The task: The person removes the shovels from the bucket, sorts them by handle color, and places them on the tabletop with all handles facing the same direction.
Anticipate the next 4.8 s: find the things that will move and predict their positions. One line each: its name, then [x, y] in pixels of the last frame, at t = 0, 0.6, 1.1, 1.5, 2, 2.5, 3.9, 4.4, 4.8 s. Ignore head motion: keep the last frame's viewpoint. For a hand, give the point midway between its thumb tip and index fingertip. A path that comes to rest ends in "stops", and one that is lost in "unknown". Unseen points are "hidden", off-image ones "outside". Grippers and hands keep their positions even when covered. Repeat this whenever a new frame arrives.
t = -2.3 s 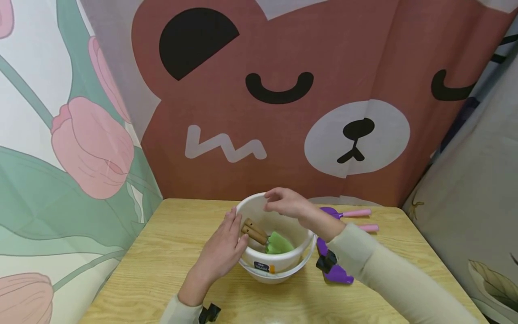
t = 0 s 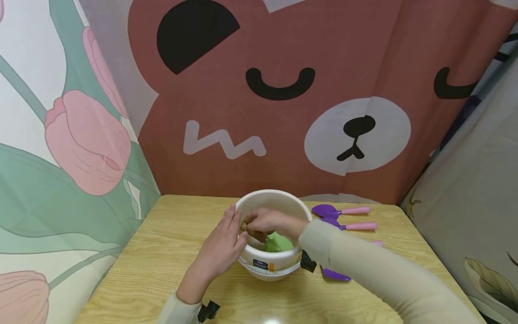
narrow green shovel with wooden handle: [270, 242] [270, 242] [271, 242] [272, 243] [273, 233] [272, 224] [278, 204] [279, 202] [281, 192]
right hand: [247, 229] [248, 237] [252, 246] [259, 251] [262, 230] [263, 204] [271, 176] [269, 177] [274, 167]

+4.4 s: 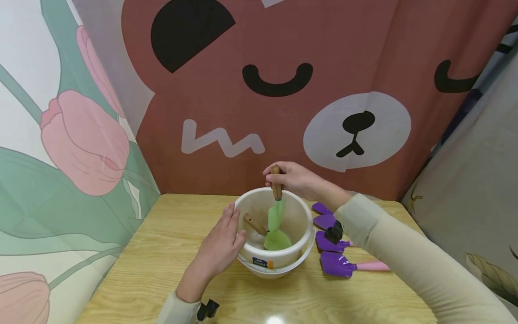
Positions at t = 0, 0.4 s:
narrow green shovel with wooden handle: [278, 201] [279, 190]
right hand: [268, 176] [273, 165]

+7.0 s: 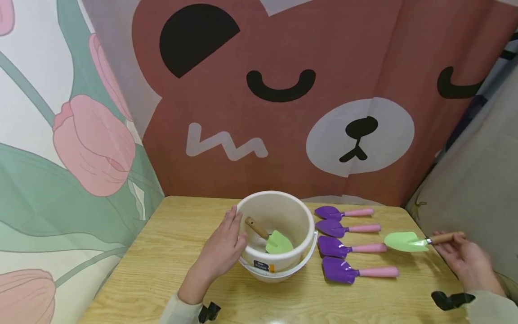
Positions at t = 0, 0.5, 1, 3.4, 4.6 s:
narrow green shovel with wooden handle: hidden hidden [426, 252] hidden [403, 255]

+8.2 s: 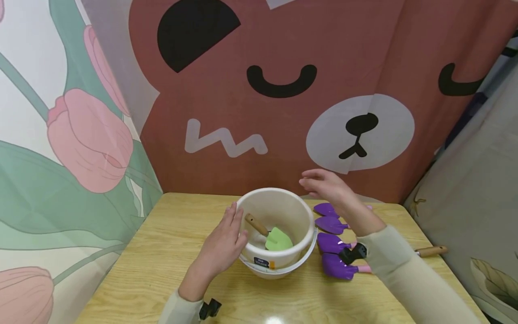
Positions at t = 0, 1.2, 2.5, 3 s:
right hand: [303, 180] [269, 196] [251, 211] [247, 216]

